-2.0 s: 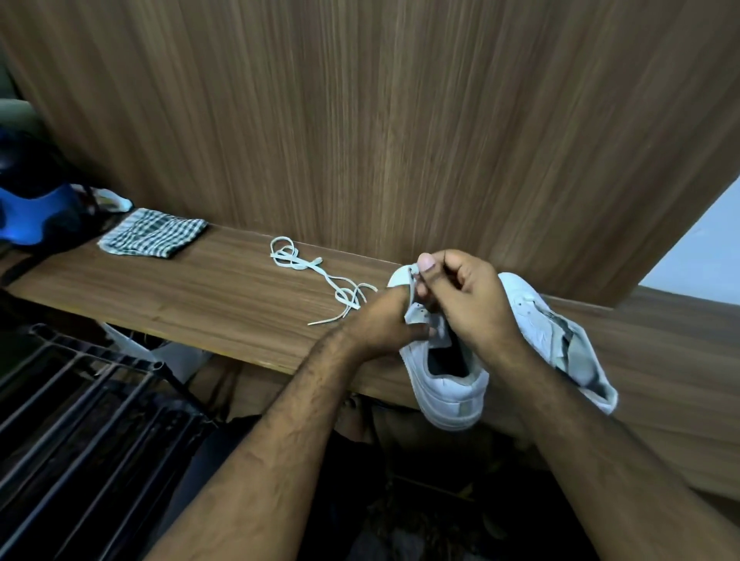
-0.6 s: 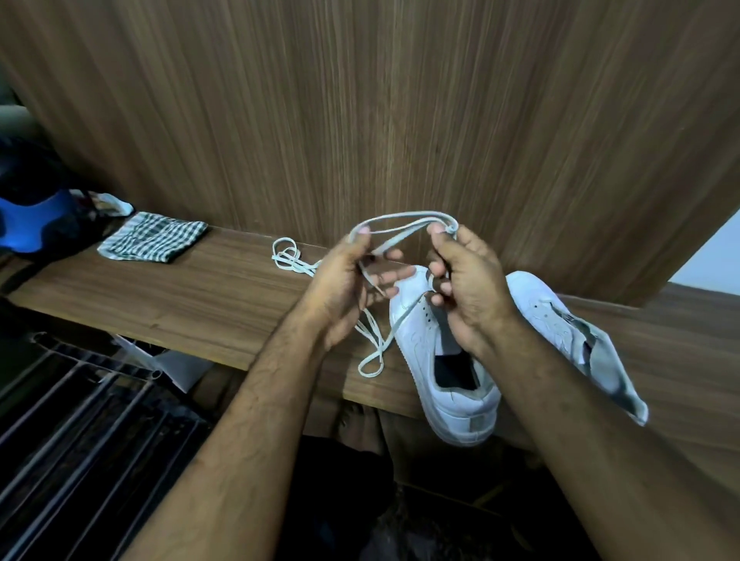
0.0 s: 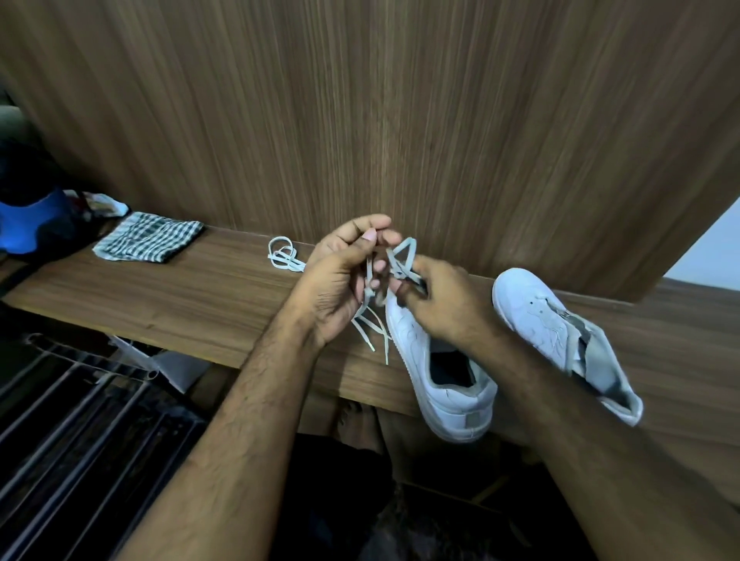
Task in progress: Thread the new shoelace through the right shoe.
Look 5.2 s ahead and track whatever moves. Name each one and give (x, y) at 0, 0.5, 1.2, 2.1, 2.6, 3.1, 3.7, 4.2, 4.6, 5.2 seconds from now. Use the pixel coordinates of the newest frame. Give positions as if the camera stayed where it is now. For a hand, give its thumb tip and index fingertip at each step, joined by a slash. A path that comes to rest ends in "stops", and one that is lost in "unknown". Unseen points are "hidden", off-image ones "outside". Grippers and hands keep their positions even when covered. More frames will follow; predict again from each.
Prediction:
white shoelace: (400, 260) (516, 225) (615, 267) (630, 242) (587, 294) (593, 261) (621, 333) (654, 335) (648, 339) (650, 349)
white sneaker: (567, 340) (567, 340) (567, 340) (567, 340) (567, 340) (567, 340) (586, 364) (536, 390) (499, 382) (494, 388)
left hand: (377, 234)/(391, 224) (407, 213)/(412, 199) (614, 222)/(594, 212) (537, 255)/(546, 269) (538, 199)/(570, 284) (523, 198)/(562, 242) (582, 355)/(561, 312) (508, 353)/(501, 352) (466, 349)/(463, 346) (515, 354)/(476, 337)
right hand: (393, 279)/(390, 274) (554, 242)/(542, 243) (640, 272)/(633, 284) (695, 219)/(667, 221) (599, 257)/(590, 266) (621, 245)/(605, 251) (605, 285)/(600, 288) (544, 335)/(544, 343) (516, 329)/(515, 341) (530, 321)/(519, 328)

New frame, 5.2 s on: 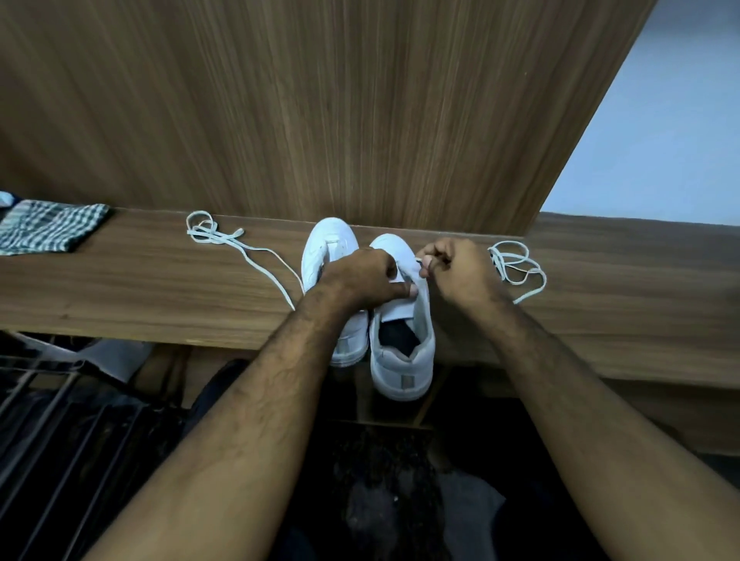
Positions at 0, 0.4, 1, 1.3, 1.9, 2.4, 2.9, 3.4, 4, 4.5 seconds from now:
left hand: (417, 288)/(388, 280) (408, 284)/(392, 265) (407, 280)/(398, 265) (397, 266)/(397, 269) (381, 234)/(381, 244) (404, 286)/(383, 258) (387, 273)/(373, 266) (368, 273)/(371, 265) (369, 276)/(371, 270) (363, 264)/(377, 267)
right hand: (426, 259)/(418, 266) (423, 257)/(417, 266) (415, 262)/(417, 268) (408, 265)/(423, 273) (398, 261)/(400, 248) (425, 202)/(413, 211) (401, 249)/(400, 251) (397, 262)/(396, 273) (398, 257)/(397, 261) (388, 261)/(389, 268)

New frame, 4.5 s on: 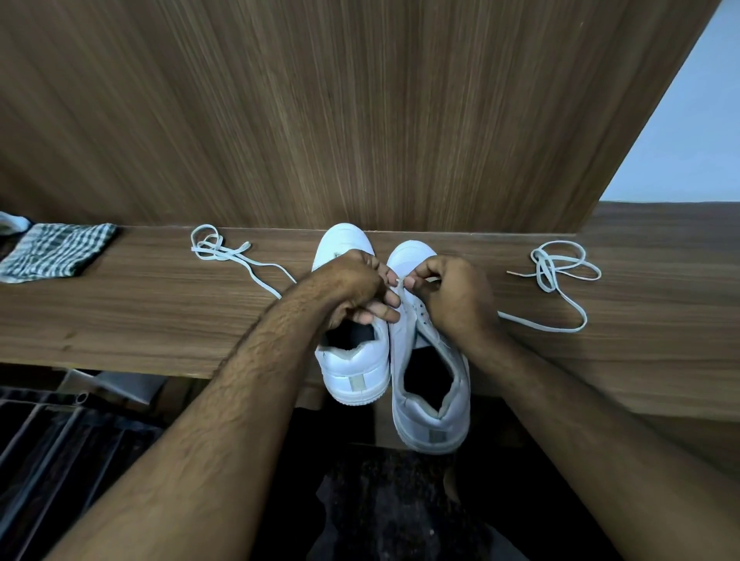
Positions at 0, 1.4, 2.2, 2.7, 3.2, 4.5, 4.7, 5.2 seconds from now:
white shoelace: (553, 273) (553, 267) (548, 265) (547, 265) (427, 211) (415, 239) (416, 239) (433, 211)
left hand: (378, 279)/(395, 283) (381, 252)/(388, 256) (400, 277)/(397, 271) (411, 268)/(385, 292) (368, 169)/(365, 195) (401, 200)/(400, 226) (369, 181)/(378, 209) (423, 203)/(431, 221)
right hand: (408, 276)/(410, 284) (451, 273)/(461, 291) (454, 260)/(458, 275) (434, 264)/(446, 282) (428, 273)/(441, 278) (431, 246)/(433, 255) (452, 237)/(450, 240) (425, 235)/(437, 185)

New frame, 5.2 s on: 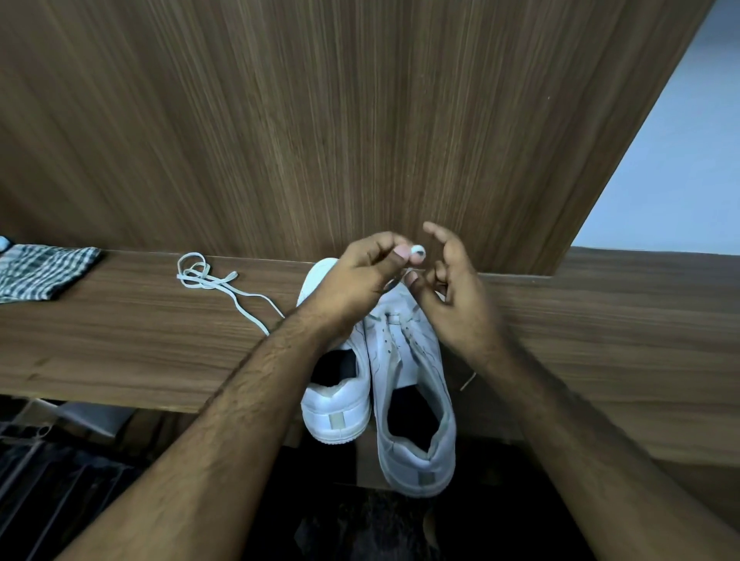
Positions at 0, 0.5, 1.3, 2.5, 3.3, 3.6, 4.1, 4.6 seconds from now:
white shoelace: (416, 253) (429, 278) (421, 268) (409, 247) (410, 238) (419, 249) (426, 253) (419, 263)
left hand: (407, 246)/(414, 263) (421, 271)/(428, 282) (376, 281)/(395, 272) (373, 220)/(375, 255) (387, 231)/(387, 242) (364, 233)/(369, 240) (411, 249)/(389, 237) (429, 286)/(420, 265)
right hand: (408, 275)/(420, 230) (408, 279)/(407, 254) (436, 267)/(425, 268) (444, 256)/(447, 277) (447, 263)/(441, 269) (471, 267)/(461, 268) (457, 252)/(448, 264) (436, 259)/(437, 271)

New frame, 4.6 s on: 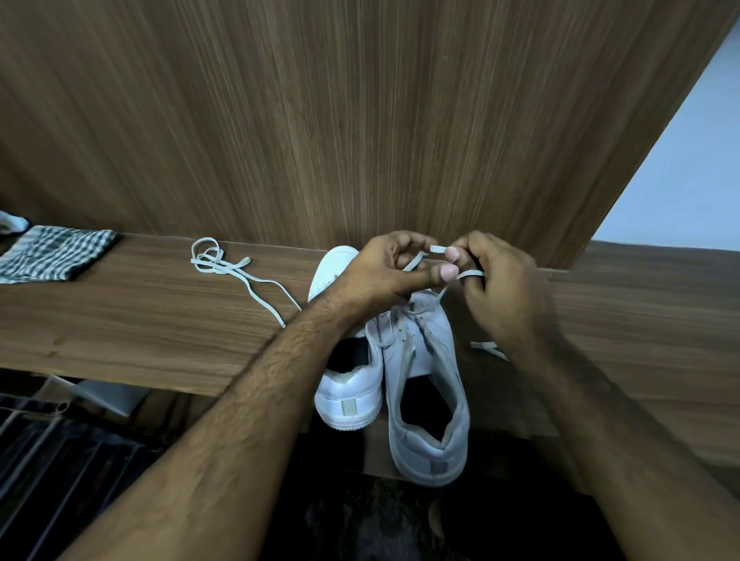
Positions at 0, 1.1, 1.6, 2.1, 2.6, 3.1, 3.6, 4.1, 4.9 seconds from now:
white shoelace: (437, 251) (427, 243) (430, 251) (420, 249) (432, 240) (431, 241) (441, 256) (449, 263) (436, 249)
left hand: (446, 275)/(437, 253) (411, 248)/(408, 264) (451, 293)/(429, 290) (418, 271)/(415, 276) (407, 259)/(400, 260) (438, 266)/(437, 271) (426, 283)/(432, 258) (435, 271)/(428, 270) (423, 247)/(414, 251)
right hand: (454, 247)/(455, 260) (455, 261)/(453, 271) (429, 278)/(442, 265) (432, 274)/(434, 257) (455, 256)/(460, 277) (445, 267)/(442, 274) (468, 260)/(465, 260) (459, 269)/(467, 267) (462, 286)/(448, 262)

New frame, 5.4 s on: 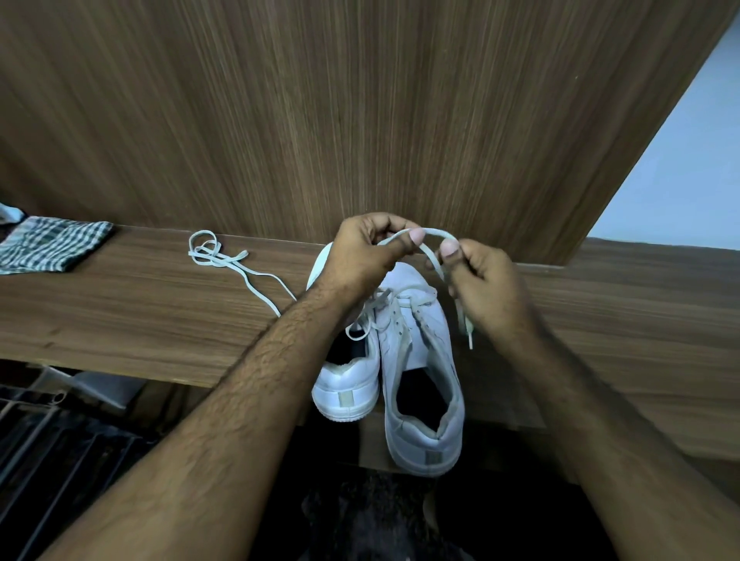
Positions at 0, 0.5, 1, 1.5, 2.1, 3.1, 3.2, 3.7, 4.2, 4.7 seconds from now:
white shoelace: (432, 237) (425, 224) (404, 236) (462, 296) (421, 243) (413, 241) (417, 242) (430, 261) (424, 251) (420, 248)
left hand: (421, 233)/(418, 239) (396, 218)/(397, 223) (347, 229)/(347, 228) (442, 252)/(442, 267) (396, 243)/(397, 254) (377, 228)/(385, 254) (392, 227)/(393, 251) (428, 247)/(419, 255) (417, 237)/(407, 248) (401, 228)/(396, 236)
right hand: (445, 239)/(437, 275) (459, 231)/(442, 264) (456, 232)/(439, 258) (434, 249)/(435, 277) (456, 246)/(433, 259) (450, 252)/(432, 248) (449, 257)/(431, 249) (439, 266)/(419, 258) (440, 261)/(433, 261) (447, 260)/(440, 259)

